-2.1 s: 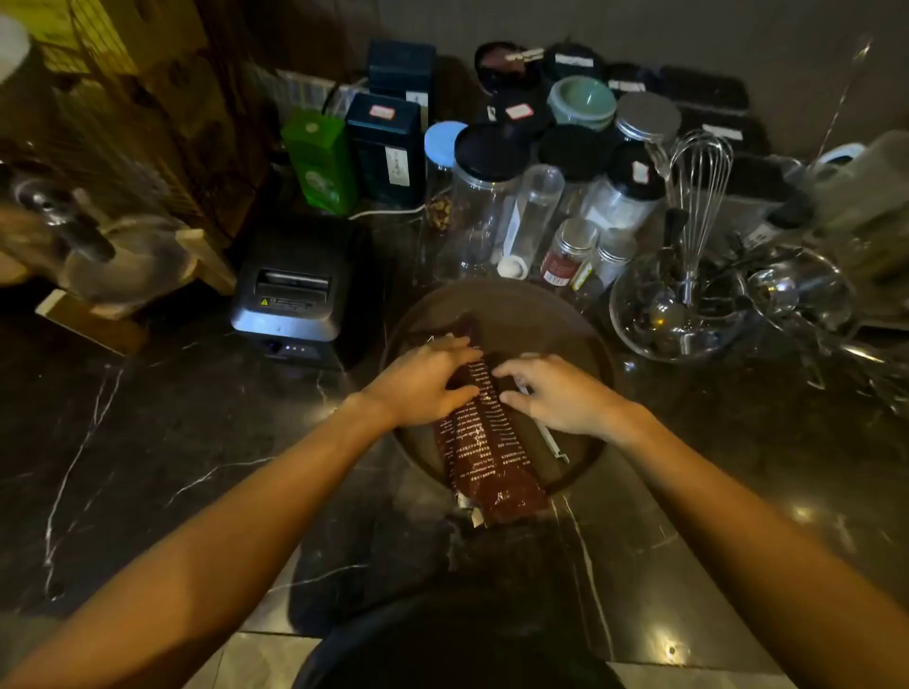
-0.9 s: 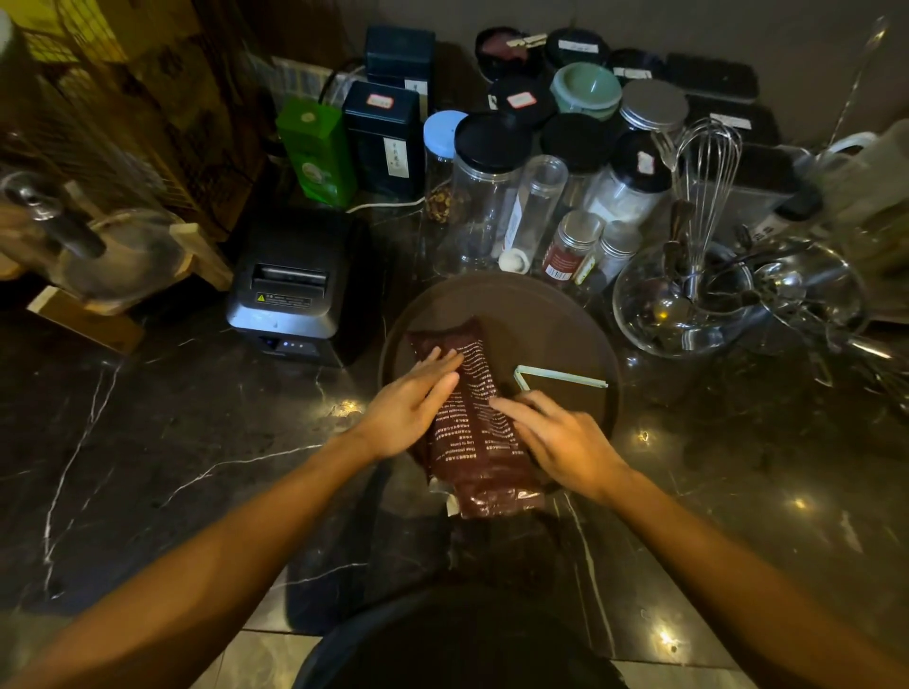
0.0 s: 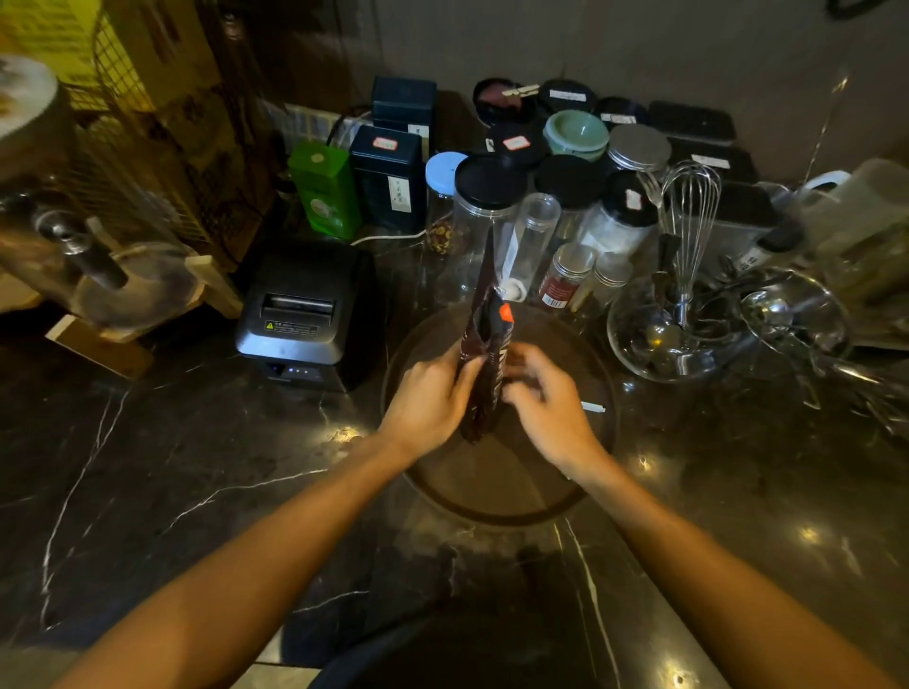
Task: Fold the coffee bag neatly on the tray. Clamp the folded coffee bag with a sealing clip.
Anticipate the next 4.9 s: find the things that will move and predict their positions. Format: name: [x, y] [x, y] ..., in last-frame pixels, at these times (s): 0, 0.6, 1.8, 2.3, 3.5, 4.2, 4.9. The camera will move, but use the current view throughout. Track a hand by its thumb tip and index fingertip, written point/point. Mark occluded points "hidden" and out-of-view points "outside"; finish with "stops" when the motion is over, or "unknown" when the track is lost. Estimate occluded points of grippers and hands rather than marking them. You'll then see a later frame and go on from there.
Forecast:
dark brown coffee bag: [486, 348] [509, 331] [471, 352] [477, 364] [494, 410] [491, 410] [482, 404]
light blue sealing clip: [588, 406] [588, 406] [588, 406] [588, 406] [588, 406] [588, 406] [547, 404]
left hand: [474, 358]/[477, 352] [496, 331]/[493, 300] [490, 326]/[479, 307] [483, 322]/[490, 323] [450, 359]/[484, 365] [471, 381]/[443, 402] [460, 377]/[442, 395]
right hand: [505, 384]/[488, 350] [490, 380]/[487, 353] [491, 376]/[481, 384] [516, 357]/[502, 369] [546, 370]/[530, 367] [524, 370]/[520, 359] [552, 416]/[552, 398]

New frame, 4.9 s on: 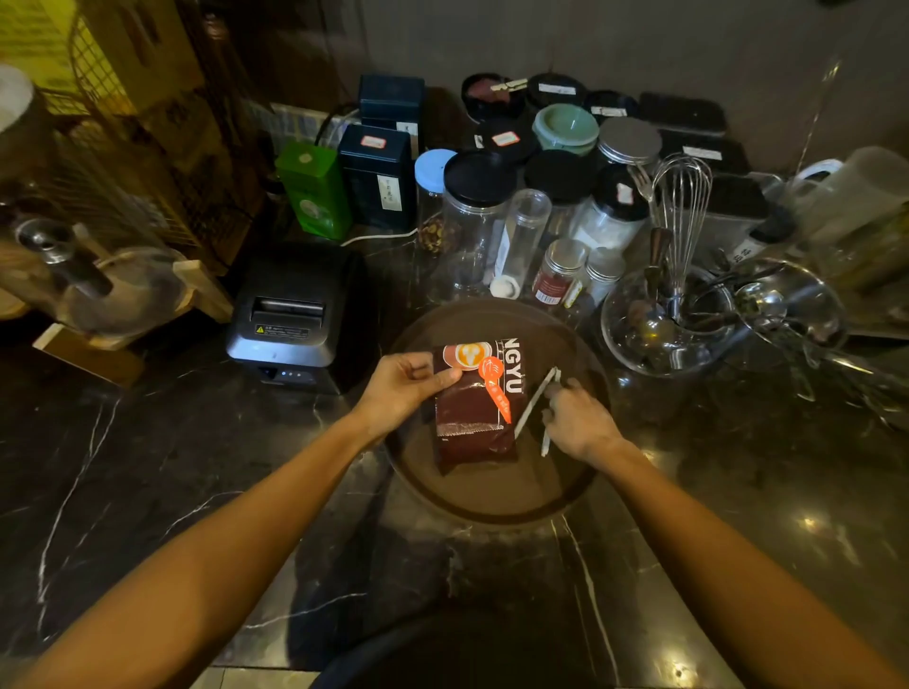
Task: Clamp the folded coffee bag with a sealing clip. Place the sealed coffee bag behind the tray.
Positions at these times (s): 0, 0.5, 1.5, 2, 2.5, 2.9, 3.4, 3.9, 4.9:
dark brown coffee bag: [476, 403] [476, 404] [486, 403] [487, 408] [487, 409] [487, 413] [488, 413] [488, 404] [507, 354]
light blue sealing clip: [541, 402] [540, 410] [490, 374] [486, 384] [484, 385] [484, 390] [483, 388] [484, 381] [519, 319]
left hand: [453, 377]/[436, 395] [454, 373]/[461, 358] [477, 394]/[468, 364] [477, 395]/[469, 368] [461, 386]/[457, 370] [454, 385]/[454, 377] [455, 380]/[454, 374] [459, 389]/[450, 378] [479, 354]/[468, 340]
right hand: [547, 414]/[547, 395] [560, 414]/[551, 401] [528, 392]/[523, 363] [523, 397]/[518, 390] [522, 395]/[517, 394] [521, 397]/[518, 396] [519, 395]/[521, 394] [519, 381]/[518, 382] [503, 391]/[516, 350]

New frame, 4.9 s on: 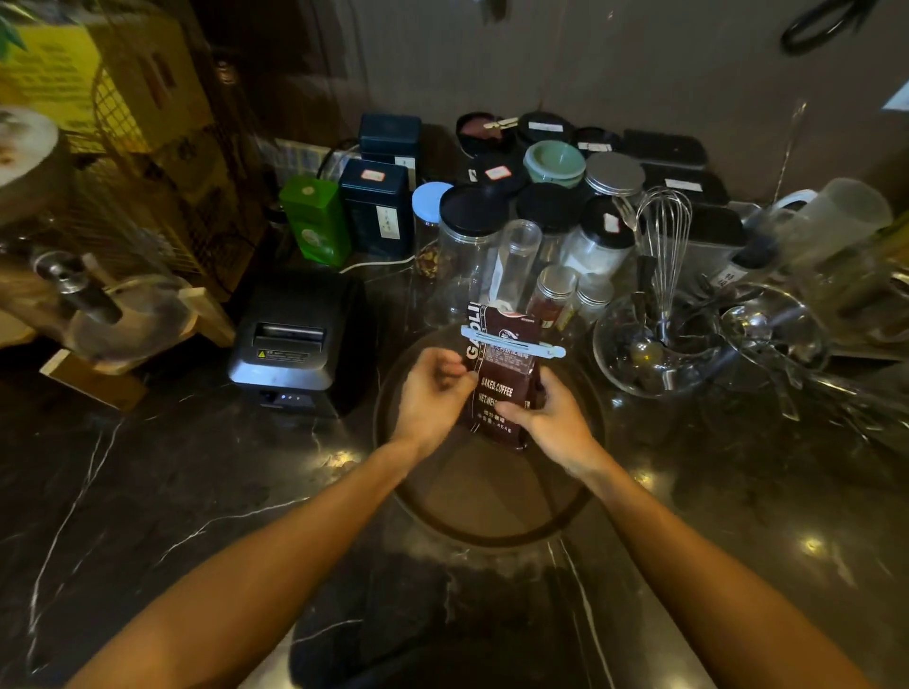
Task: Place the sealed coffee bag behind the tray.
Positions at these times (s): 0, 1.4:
dark brown coffee bag: [501, 376] [493, 322]
light blue sealing clip: [511, 344] [502, 297]
left hand: [475, 376]/[463, 363] [471, 337]/[461, 330]
right hand: [498, 412]/[510, 373] [505, 341]/[514, 328]

